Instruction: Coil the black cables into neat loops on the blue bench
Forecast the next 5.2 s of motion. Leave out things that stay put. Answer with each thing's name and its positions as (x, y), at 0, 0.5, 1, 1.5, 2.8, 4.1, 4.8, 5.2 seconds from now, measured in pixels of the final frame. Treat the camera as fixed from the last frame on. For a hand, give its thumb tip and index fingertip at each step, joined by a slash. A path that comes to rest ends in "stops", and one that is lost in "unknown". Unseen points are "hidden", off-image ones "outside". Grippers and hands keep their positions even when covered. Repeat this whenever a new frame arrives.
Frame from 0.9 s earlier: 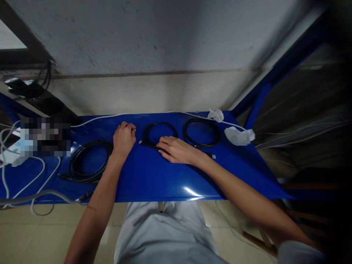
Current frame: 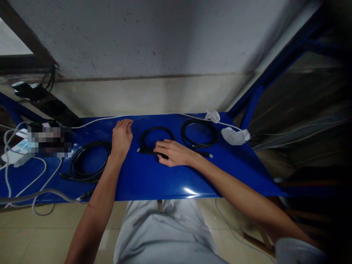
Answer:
coiled black cable: (157, 140) (158, 141) (158, 141) (158, 141) (158, 141) (159, 154) (160, 157) (161, 157)
left hand: (129, 124)/(134, 123) (156, 137)/(162, 136) (157, 134)/(159, 134) (142, 125)/(145, 124) (139, 131)/(139, 132) (160, 143)/(162, 136) (159, 139)/(163, 136) (158, 139)/(164, 140)
right hand: (158, 156)/(155, 155) (157, 141)/(161, 136) (159, 136)/(161, 136) (163, 131)/(163, 128) (158, 139)/(156, 140) (162, 134)/(162, 136) (164, 131)/(165, 133) (163, 139)/(162, 137)

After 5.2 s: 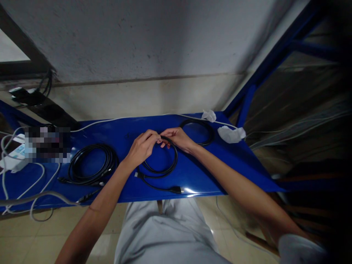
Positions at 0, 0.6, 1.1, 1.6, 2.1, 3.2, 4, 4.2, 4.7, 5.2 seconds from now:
left hand: (156, 140)/(162, 140) (161, 142)/(163, 141) (160, 140)/(161, 139) (159, 140)/(160, 137) (159, 139)/(160, 139) (157, 137)/(160, 133) (158, 138)/(158, 138) (158, 138)/(158, 138) (158, 138)/(156, 138) (157, 139)/(159, 140)
right hand: (160, 140)/(160, 138) (161, 137)/(159, 137) (162, 135)/(159, 135) (160, 134)/(158, 136) (157, 143)/(154, 143) (157, 140)/(158, 138) (156, 143)/(158, 140) (157, 143)/(158, 140) (156, 142)/(155, 136) (158, 140)/(156, 140)

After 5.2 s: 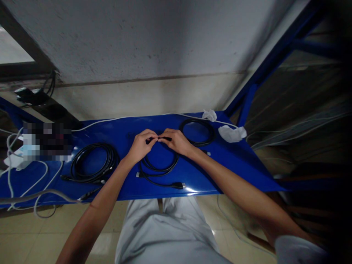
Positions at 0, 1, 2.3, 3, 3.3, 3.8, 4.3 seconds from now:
coiled black cable: (160, 156) (162, 152) (162, 147) stops
left hand: (158, 138)/(160, 139) (139, 133)/(142, 129) (156, 136)/(158, 135) (160, 139)/(153, 124) (161, 156)/(160, 143) (162, 166)/(165, 158) (163, 163)/(166, 159)
right hand: (159, 140)/(157, 139) (167, 137)/(162, 130) (158, 138)/(157, 137) (159, 133)/(157, 137) (164, 139)/(163, 141) (164, 177)/(160, 177) (167, 171)/(163, 171)

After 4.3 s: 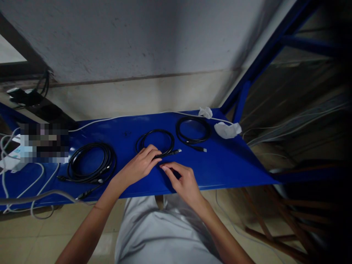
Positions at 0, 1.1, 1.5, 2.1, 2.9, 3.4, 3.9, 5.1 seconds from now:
right hand: (164, 168)/(160, 169) (165, 166)/(162, 166) (165, 170)/(162, 167) (164, 163)/(163, 162) (166, 162)/(163, 164) (166, 162)/(164, 163) stops

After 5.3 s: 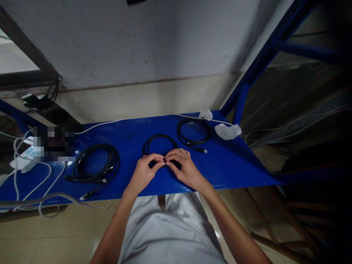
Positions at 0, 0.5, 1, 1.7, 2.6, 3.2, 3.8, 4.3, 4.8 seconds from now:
coiled black cable: (160, 150) (160, 151) (160, 151) (160, 151) (161, 150) (159, 157) (131, 149) (97, 158) (96, 159)
left hand: (165, 163)/(164, 159) (165, 162)/(165, 160) (166, 163)/(165, 162) (164, 162)/(165, 163) (169, 162)/(171, 160) (164, 173)/(164, 175) (131, 171)/(133, 172) (93, 173)/(93, 172) (139, 143)/(135, 130)
right hand: (167, 162)/(165, 162) (166, 163)/(165, 164) (167, 161)/(167, 164) (166, 163)/(167, 163) (168, 158)/(168, 162) (169, 175)/(164, 174) (139, 167)/(135, 171) (98, 175)/(100, 173) (165, 148)/(164, 134)

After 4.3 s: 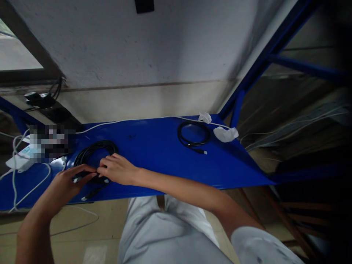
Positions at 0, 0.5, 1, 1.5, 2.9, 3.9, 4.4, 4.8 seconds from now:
coiled black cable: (194, 134) (194, 134) (188, 134) (161, 133) (160, 135) (160, 148) stops
small black twist tie: (131, 136) hidden hidden hidden (140, 134) (151, 134) (156, 138) (156, 138)
left hand: (96, 172)/(95, 172) (142, 143)/(138, 131) (153, 139)/(145, 131) (142, 137)/(147, 132) (142, 130)/(142, 125) (153, 129)/(155, 130) (159, 134)/(161, 137) (159, 133)/(162, 138)
right hand: (100, 175)/(102, 173) (167, 149)/(166, 135) (178, 147)/(179, 143) (156, 150)/(150, 145) (157, 149)/(152, 149) (156, 141)/(157, 136) (157, 140)/(158, 138) (156, 141)/(156, 139)

